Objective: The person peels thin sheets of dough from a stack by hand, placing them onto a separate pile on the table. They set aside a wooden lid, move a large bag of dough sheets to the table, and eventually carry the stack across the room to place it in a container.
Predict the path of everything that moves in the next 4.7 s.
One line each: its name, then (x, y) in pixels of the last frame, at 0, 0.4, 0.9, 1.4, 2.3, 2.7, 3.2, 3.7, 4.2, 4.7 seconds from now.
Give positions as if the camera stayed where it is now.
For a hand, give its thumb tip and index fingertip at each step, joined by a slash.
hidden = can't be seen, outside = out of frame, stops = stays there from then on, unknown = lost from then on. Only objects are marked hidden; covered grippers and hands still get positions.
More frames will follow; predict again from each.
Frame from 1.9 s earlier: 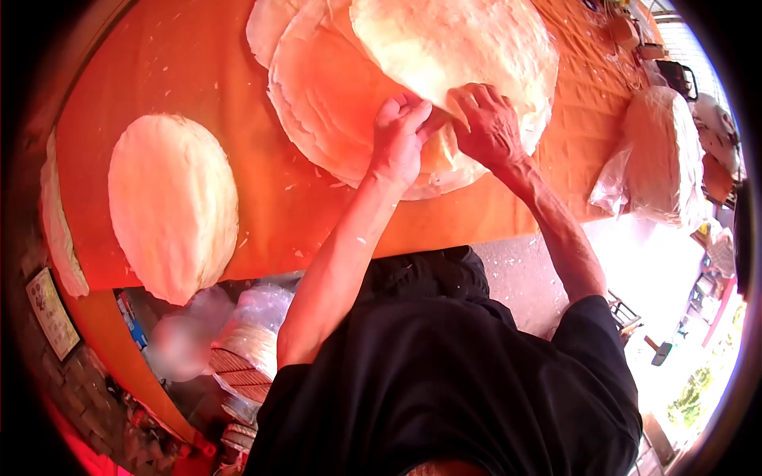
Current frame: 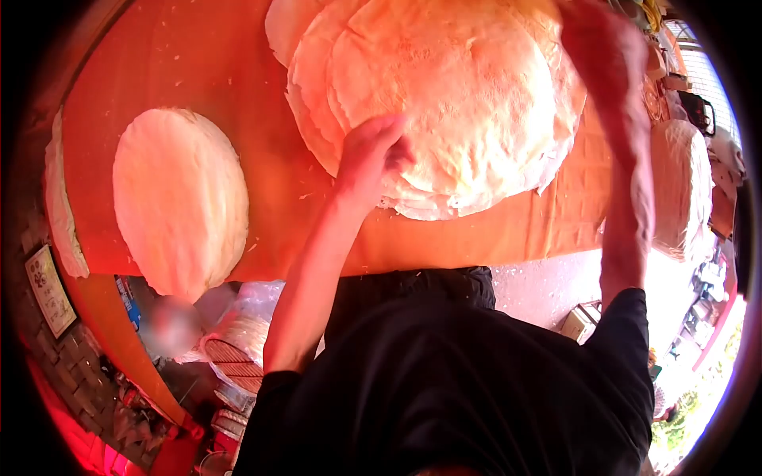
bunch of thin round dough sheets: (452, 77) (443, 65) (439, 90) (431, 68) (427, 98) (585, 65) (532, 60) outside outside (447, 2)
left hand: (400, 123)/(405, 123) (380, 168)/(386, 164) (407, 167)/(417, 169) (389, 177)/(401, 168) (418, 174)/(422, 169) (371, 196)/(376, 184) (363, 193)/(364, 177) (389, 95)/(390, 89) (391, 46)/(395, 46) (386, 40)/(383, 42)
right hand: (575, 24)/(569, 15) (487, 135)/(477, 127) (454, 164)/(451, 152) (523, 121)/(506, 100) (454, 169)/(453, 143) (605, 76)/(613, 69) (559, 1)/outside (499, 37)/(487, 29) (509, 35)/(493, 28) (478, 52)/(467, 44)

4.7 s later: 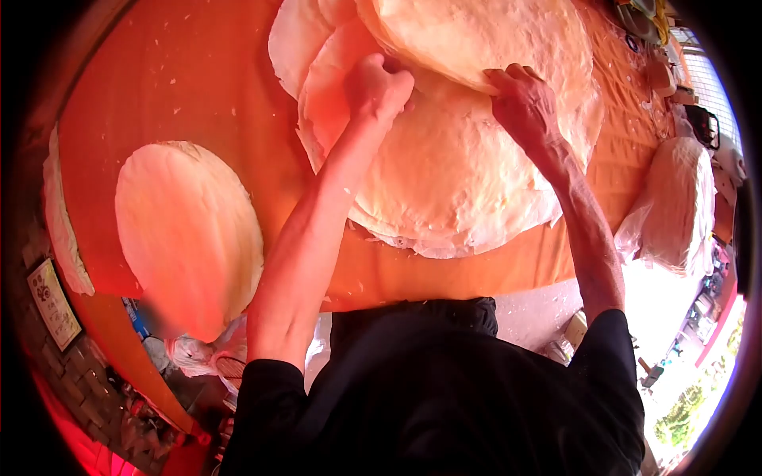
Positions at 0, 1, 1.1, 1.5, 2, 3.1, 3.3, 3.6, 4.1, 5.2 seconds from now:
bunch of thin round dough sheets: (470, 30) (475, 154) (484, 160) (500, 164) (481, 175) (527, 88) (631, 83) (520, 16) (494, 16) (461, 90)
left hand: (405, 73)/(401, 74) (382, 203)/(393, 185) (404, 224)/(411, 204) (445, 250)/(452, 226) (408, 236)/(438, 217) (400, 193)/(406, 181) (411, 138)/(415, 131) (402, 70)/(403, 68) (405, 62)/(406, 66) (365, 213)/(366, 208)
right hand: (501, 88)/(489, 78) (543, 232)/(528, 212) (542, 246)/(533, 216) (473, 259)/(492, 217) (451, 258)/(460, 243) (591, 89)/(609, 94) unknown

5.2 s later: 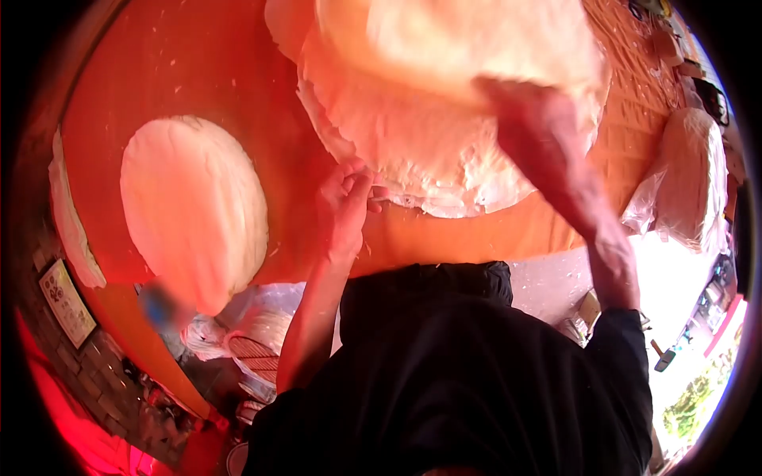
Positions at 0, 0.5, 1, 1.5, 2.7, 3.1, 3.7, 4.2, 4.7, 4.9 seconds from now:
bunch of thin round dough sheets: (458, 36) (440, 79) (437, 92) (664, 132) (398, 132) (240, 290) (395, 140) (396, 146) (381, 171) (355, 183)
left hand: (369, 168)/(370, 165) (399, 174)/(399, 183) (396, 169)/(406, 151) (383, 192)/(381, 175) (309, 208)/(350, 180) (276, 221)/(291, 177) (295, 191)/(292, 176) (313, 195)/(312, 174) (309, 211)/(321, 180) (299, 226)/(322, 180)
right hand: (499, 105)/(489, 102) (464, 152)/(450, 143) (427, 178)/(428, 149) (628, 171)/(614, 129) (400, 231)/(389, 224) (442, 335)/(429, 278) (505, 102)/(514, 90) (511, 87)/(513, 78) (457, 162)/(482, 98) (398, 242)/(378, 197)

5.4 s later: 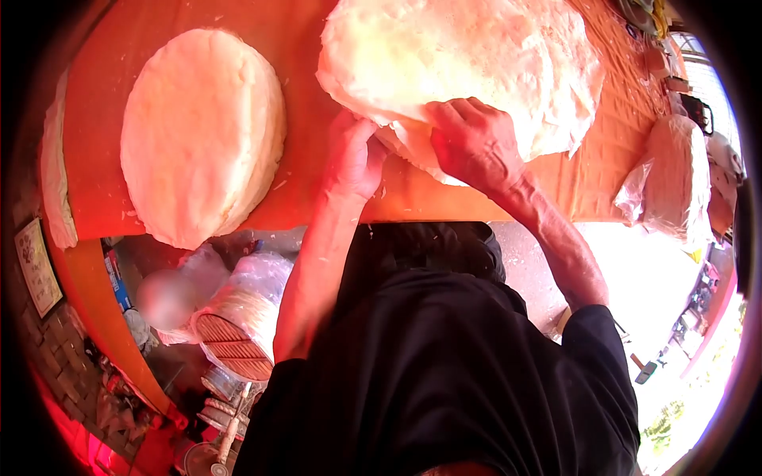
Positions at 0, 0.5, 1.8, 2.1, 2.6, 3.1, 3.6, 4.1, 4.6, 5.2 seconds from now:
bunch of thin round dough sheets: (417, 59) (418, 58) (428, 68) (438, 69) (451, 76) (431, 109) (379, 81) (175, 154) (188, 151) (193, 133)
left hand: (372, 107)/(383, 89) (395, 115)/(386, 90) (404, 113)/(396, 89) (398, 121)/(396, 89) (395, 104)/(376, 77) (338, 145)/(325, 115) (245, 121)/(249, 91) (151, 229)/(150, 219) (141, 222)/(149, 204) (155, 249)/(161, 226)
right hand: (446, 124)/(440, 110) (418, 144)/(426, 110) (431, 143)/(439, 114) (446, 149)/(438, 125) (510, 183)/(460, 196) (526, 154)/(498, 142) (570, 9)/outside (226, 110)/(234, 96) (223, 82)/(236, 63) (267, 57)/(294, 40)

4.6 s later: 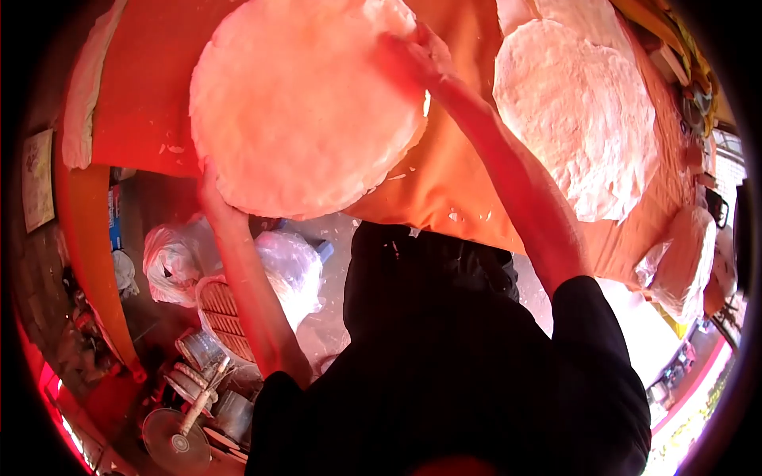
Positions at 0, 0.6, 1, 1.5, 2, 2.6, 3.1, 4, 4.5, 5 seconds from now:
bunch of thin round dough sheets: (307, 101) (312, 85) stops
bunch of thin round dough sheets: hidden (576, 122) (576, 122) (621, 135) (614, 127) (618, 122) (623, 100) (591, 43) (581, 48) (600, 87)
left hand: (208, 160)/(219, 144) (210, 199)/(222, 175) (373, 221)/(375, 219) (540, 180)/(546, 189) (579, 148)/(579, 156) (615, 147)/(615, 151) (576, 133)/(574, 133) (580, 55)/(576, 55) (577, 53)/(578, 55) (532, 135)/(519, 124)
right hand: (379, 48)/(388, 35) (463, 54)/(472, 49) (629, 166)/(624, 169) (689, 147)/(686, 145) (668, 160)/(661, 154) (624, 171)/(626, 162) (649, 160)/(648, 161) (610, 79)/(608, 75) (592, 69)/(591, 62) (626, 125)/(622, 122)

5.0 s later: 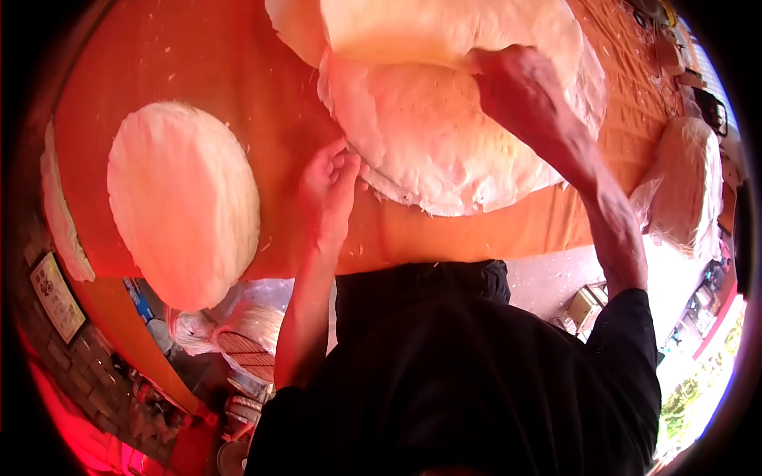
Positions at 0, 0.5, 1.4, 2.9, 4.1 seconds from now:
bunch of thin round dough sheets: (446, 24) (452, 75) (446, 103) (441, 108) (420, 127)
left hand: (355, 157)/(348, 142) (360, 155)/(354, 140) (386, 156)/(393, 131) (398, 179)/(391, 154) (360, 192)/(345, 161)
right hand: (493, 68)/(484, 66) (628, 65)/(614, 53) (468, 191)/(505, 144) (497, 197)/(481, 200) (541, 127)/(554, 135)

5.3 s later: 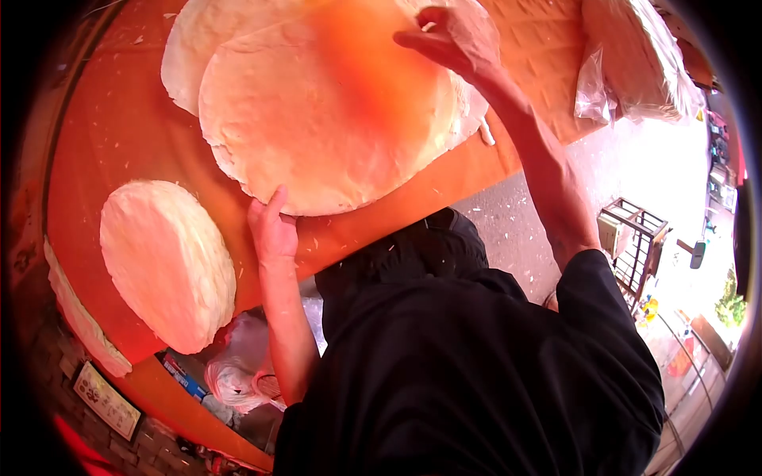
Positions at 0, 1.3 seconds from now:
right hand: (407, 46)/(426, 41) (429, 105)/(448, 111)

